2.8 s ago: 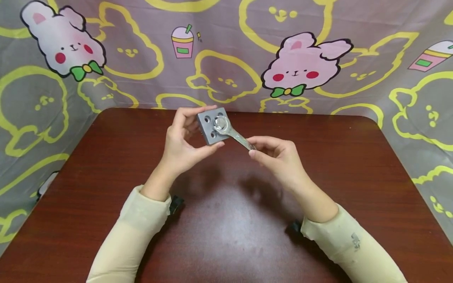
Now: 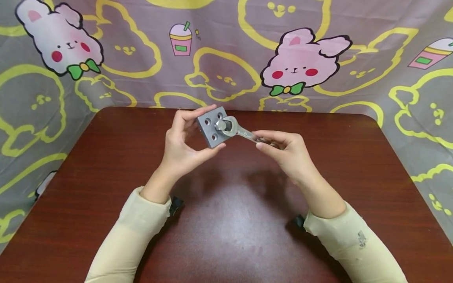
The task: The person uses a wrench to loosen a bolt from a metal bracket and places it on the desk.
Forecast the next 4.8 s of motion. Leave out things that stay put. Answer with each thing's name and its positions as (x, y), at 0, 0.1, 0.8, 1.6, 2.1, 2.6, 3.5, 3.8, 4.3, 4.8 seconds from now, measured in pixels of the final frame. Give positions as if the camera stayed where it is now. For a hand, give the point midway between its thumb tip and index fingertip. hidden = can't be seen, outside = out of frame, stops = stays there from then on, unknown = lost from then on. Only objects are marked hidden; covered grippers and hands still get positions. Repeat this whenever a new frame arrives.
gray metal bracket with holes: (214, 127) (213, 127) (217, 132) (225, 160) (228, 165) (220, 138) (212, 122) (212, 122) (218, 135) (227, 153)
silver combination wrench: (256, 139) (257, 139) (254, 137) (257, 132) (258, 131) (265, 129) (251, 135) (250, 134) (256, 127) (257, 127)
silver hex bolt: (221, 125) (219, 125) (221, 129) (232, 159) (235, 164) (224, 137) (219, 120) (218, 120) (223, 134) (235, 151)
left hand: (213, 129) (212, 128) (214, 134) (224, 161) (227, 165) (217, 141) (211, 124) (211, 124) (215, 138) (226, 155)
right hand: (256, 139) (256, 138) (251, 137) (253, 135) (254, 134) (264, 129) (250, 135) (250, 133) (253, 127) (256, 127)

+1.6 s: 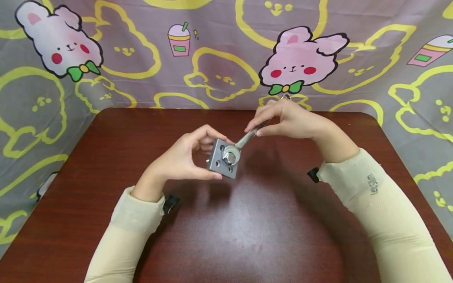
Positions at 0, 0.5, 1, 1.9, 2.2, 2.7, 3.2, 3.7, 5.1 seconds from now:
gray metal bracket with holes: (224, 159) (226, 163) (219, 137) (210, 121) (210, 121) (216, 134) (225, 152) (231, 164) (211, 122)
silver hex bolt: (230, 158) (234, 163) (223, 136) (217, 119) (216, 119) (221, 133) (233, 150) (239, 162) (217, 119)
left hand: (223, 160) (225, 164) (215, 140) (209, 123) (209, 123) (214, 137) (224, 154) (229, 164) (208, 124)
right hand: (251, 133) (252, 133) (262, 127) (249, 133) (248, 132) (251, 126) (254, 126) (257, 128) (257, 133)

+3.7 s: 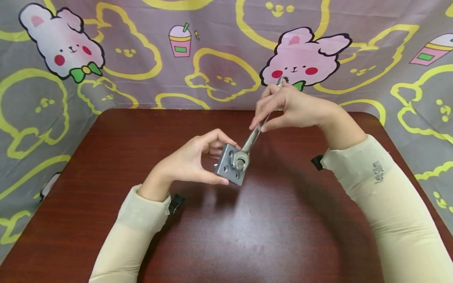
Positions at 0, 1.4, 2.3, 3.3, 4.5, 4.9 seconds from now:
gray metal bracket with holes: (231, 165) (212, 123) (219, 142) (226, 165) (208, 123) (211, 125)
silver combination wrench: (259, 127) (258, 133) (257, 133) (262, 132) (255, 138) (251, 138)
silver hex bolt: (240, 164) (218, 121) (224, 141) (234, 164) (215, 120) (218, 123)
left hand: (230, 165) (209, 126) (215, 145) (225, 166) (207, 126) (209, 127)
right hand: (258, 130) (258, 134) (256, 133) (260, 133) (255, 139) (251, 139)

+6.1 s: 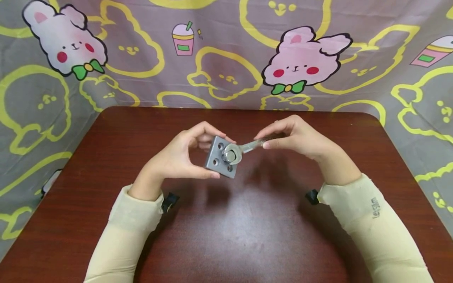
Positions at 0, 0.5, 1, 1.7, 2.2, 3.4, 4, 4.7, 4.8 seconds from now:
gray metal bracket with holes: (222, 156) (228, 173) (223, 153) (212, 123) (213, 124) (220, 134) (221, 136) (223, 159) (224, 162)
silver combination wrench: (260, 143) (257, 145) (269, 130) (258, 138) (254, 138) (258, 139) (261, 141) stops
silver hex bolt: (230, 156) (236, 171) (231, 153) (219, 120) (221, 121) (225, 132) (227, 134) (232, 158) (233, 161)
left hand: (221, 158) (227, 172) (222, 155) (211, 124) (212, 126) (217, 136) (216, 138) (223, 160) (224, 163)
right hand: (260, 143) (258, 144) (269, 130) (259, 139) (254, 138) (259, 140) (261, 142) stops

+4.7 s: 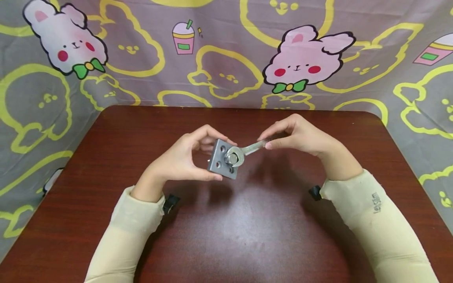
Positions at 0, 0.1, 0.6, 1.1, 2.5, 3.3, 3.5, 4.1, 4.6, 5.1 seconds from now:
gray metal bracket with holes: (224, 159) (224, 162) (225, 174) (226, 181) (220, 168) (219, 168) (219, 168) (221, 167) (227, 157) (229, 151)
silver combination wrench: (261, 144) (261, 143) (257, 144) (259, 143) (284, 147) (278, 153) (279, 154) (275, 153) (280, 154) (280, 154)
silver hex bolt: (233, 158) (234, 161) (235, 173) (236, 181) (227, 167) (225, 168) (225, 168) (227, 167) (234, 157) (237, 150)
left hand: (223, 160) (224, 163) (226, 174) (227, 181) (219, 169) (218, 169) (217, 169) (220, 169) (228, 159) (231, 152)
right hand: (262, 144) (262, 143) (257, 144) (256, 146) (278, 152) (275, 157) (276, 159) (275, 155) (266, 144) (242, 150)

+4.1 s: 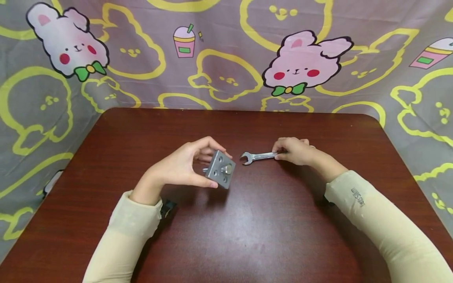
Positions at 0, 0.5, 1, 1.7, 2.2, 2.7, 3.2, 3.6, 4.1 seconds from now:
gray metal bracket with holes: (221, 169) (227, 159) (230, 152) (233, 153) (233, 155) (233, 153) (230, 146) stops
silver hex bolt: (227, 169) (234, 159) (237, 152) (239, 153) (241, 155) (240, 150) (238, 144) (238, 147) (238, 148)
left hand: (220, 170) (228, 161) (231, 154) (235, 155) (236, 157) (234, 153) (231, 146) stops
right hand: (275, 157) (266, 146) (242, 152) (239, 153) (244, 158) (244, 147) (240, 150) stops

